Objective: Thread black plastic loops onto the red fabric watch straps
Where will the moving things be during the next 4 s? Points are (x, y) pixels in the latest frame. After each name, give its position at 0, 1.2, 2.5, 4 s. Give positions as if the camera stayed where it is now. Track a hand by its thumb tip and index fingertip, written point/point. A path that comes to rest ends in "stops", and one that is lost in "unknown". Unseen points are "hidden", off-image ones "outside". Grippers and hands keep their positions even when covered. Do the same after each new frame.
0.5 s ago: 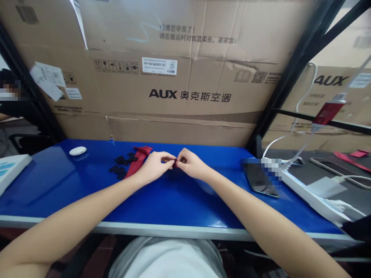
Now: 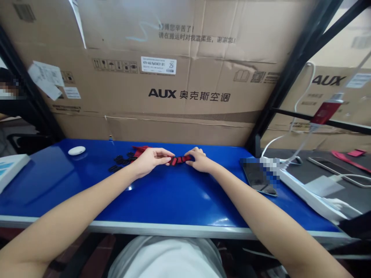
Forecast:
left hand: (172, 160)/(173, 156) (178, 160)/(177, 157) (175, 161)/(170, 153) (179, 171)/(181, 170)
right hand: (188, 162)/(185, 157) (177, 163)/(179, 166) (174, 164)/(172, 152) (185, 165)/(184, 159)

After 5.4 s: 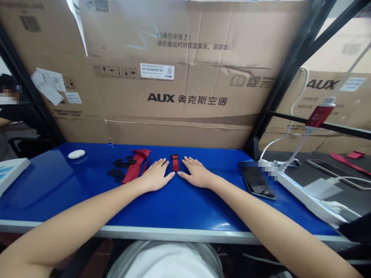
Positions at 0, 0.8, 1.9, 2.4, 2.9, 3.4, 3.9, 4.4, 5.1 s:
red fabric watch strap: (175, 163) (194, 156) (208, 154) stops
red fabric watch strap: hidden hidden (183, 170) (184, 170) (181, 167) (175, 163) (176, 163) (173, 164) (181, 158)
black plastic loop: (174, 157) (191, 152) (205, 149) stops
black plastic slider buckle: hidden hidden (132, 159) (139, 157) (164, 162) (170, 161) (170, 163) (171, 162) hidden
left hand: (175, 173)/(169, 162) (146, 162)/(146, 159) (132, 165)/(135, 161) (140, 161)/(139, 158) (165, 160)/(165, 155) (170, 163)/(170, 159) (169, 166)/(168, 160) (169, 168)/(168, 160) (123, 160)/(124, 157)
right hand: (178, 173)/(182, 160) (192, 165)/(193, 162) (198, 168)/(190, 166) (171, 176)/(170, 171) (175, 165)/(176, 168) (174, 163)/(174, 165) (175, 162)/(175, 164) (176, 162)/(172, 158) (179, 155)/(181, 158)

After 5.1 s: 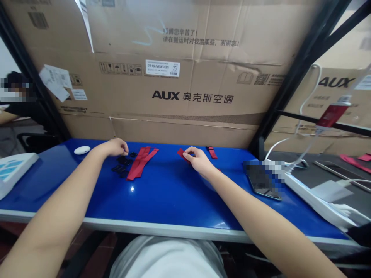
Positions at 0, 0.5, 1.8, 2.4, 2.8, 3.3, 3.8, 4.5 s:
red fabric watch strap: (184, 155) (182, 157) (179, 161) (176, 158) (178, 163) (177, 162) (179, 158) (176, 157)
black plastic loop: hidden (124, 158) (172, 157) (173, 157) (177, 159) (177, 160) (182, 159) hidden
left hand: (127, 156)/(128, 154) (121, 164)/(125, 159) (173, 156)/(173, 149) (178, 160)/(177, 156) (178, 163)/(179, 159) (178, 160)/(180, 157) (169, 157)/(171, 153) (173, 152)/(168, 152)
right hand: (183, 153)/(184, 156) (181, 155)/(182, 158) (180, 160)/(181, 161) (178, 157)/(177, 156) (183, 161)/(184, 163) (179, 158)/(180, 156) (190, 161)/(190, 159) (180, 156)/(180, 156)

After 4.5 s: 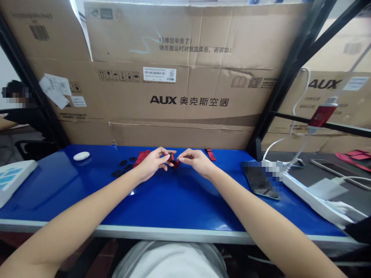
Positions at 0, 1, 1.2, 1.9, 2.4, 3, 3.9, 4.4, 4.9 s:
red fabric watch strap: (175, 161) (177, 163) (177, 163) (181, 167) (179, 165) (179, 168) (180, 161) (179, 163) (175, 166)
black plastic slider buckle: (172, 158) hidden hidden hidden hidden hidden hidden hidden (181, 165)
left hand: (172, 156)/(167, 156) (175, 160)/(176, 157) (177, 166)/(176, 155) (177, 171)/(181, 162) (178, 169)/(181, 162) (176, 173)/(181, 166) (177, 163)/(172, 159) (177, 164)/(173, 160) (171, 170)/(171, 165)
right hand: (179, 159)/(179, 159) (175, 159)/(181, 161) (177, 158)/(180, 159) (181, 166)/(182, 164) (178, 163)/(184, 160) (177, 167)/(180, 162) (176, 167)/(175, 155) (176, 168)/(174, 162) (181, 172)/(179, 164)

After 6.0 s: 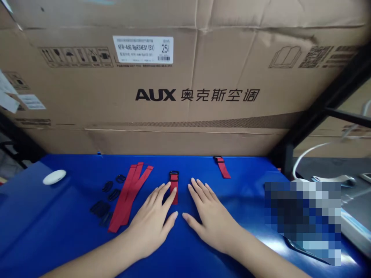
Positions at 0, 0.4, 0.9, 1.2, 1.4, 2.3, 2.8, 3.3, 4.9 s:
red fabric watch strap: (137, 188) (137, 188) (137, 188) (137, 188) (137, 188) (137, 188) (137, 188) (142, 181) (181, 207)
left hand: (174, 215)/(177, 190) (173, 210)/(171, 183) (173, 206)/(170, 181) (173, 205)/(169, 181) (173, 205)/(168, 181) (175, 205)/(165, 181) (175, 204)/(166, 181) (164, 196)/(157, 179) (124, 182)/(125, 179)
right hand: (186, 215)/(186, 186) (187, 211)/(186, 182) (186, 210)/(187, 183) (186, 211)/(186, 182) (184, 209)/(186, 182) (181, 207)/(186, 181) (179, 208)/(184, 183) (180, 207)/(184, 183) (210, 201)/(196, 193)

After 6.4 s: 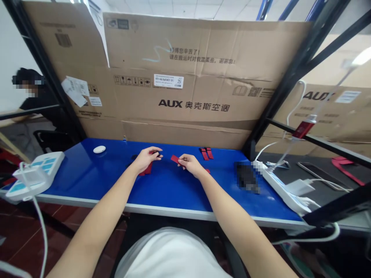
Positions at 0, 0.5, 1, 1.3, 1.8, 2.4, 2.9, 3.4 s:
red fabric watch strap: (187, 164) (184, 164) (188, 164) (193, 161) (195, 163) (197, 162) (202, 159) (205, 165)
black plastic loop: (159, 155) (171, 162) (160, 158) hidden hidden hidden hidden hidden
black plastic slider buckle: hidden hidden hidden (134, 165) (141, 157) (174, 152) (176, 156) (176, 160)
left hand: (160, 153)/(161, 150) (173, 161)/(175, 157) (163, 159)/(162, 156) (134, 164)/(135, 161) (145, 158)/(145, 157) (176, 152)/(176, 149) (178, 157)/(180, 151) (179, 164)/(178, 160)
right hand: (178, 160)/(179, 161) (178, 164)/(179, 164) (178, 162)/(180, 161) (183, 156)/(186, 156) (183, 158)/(185, 157) (185, 157)/(186, 158) (191, 154)/(193, 155) (191, 163)/(189, 161)

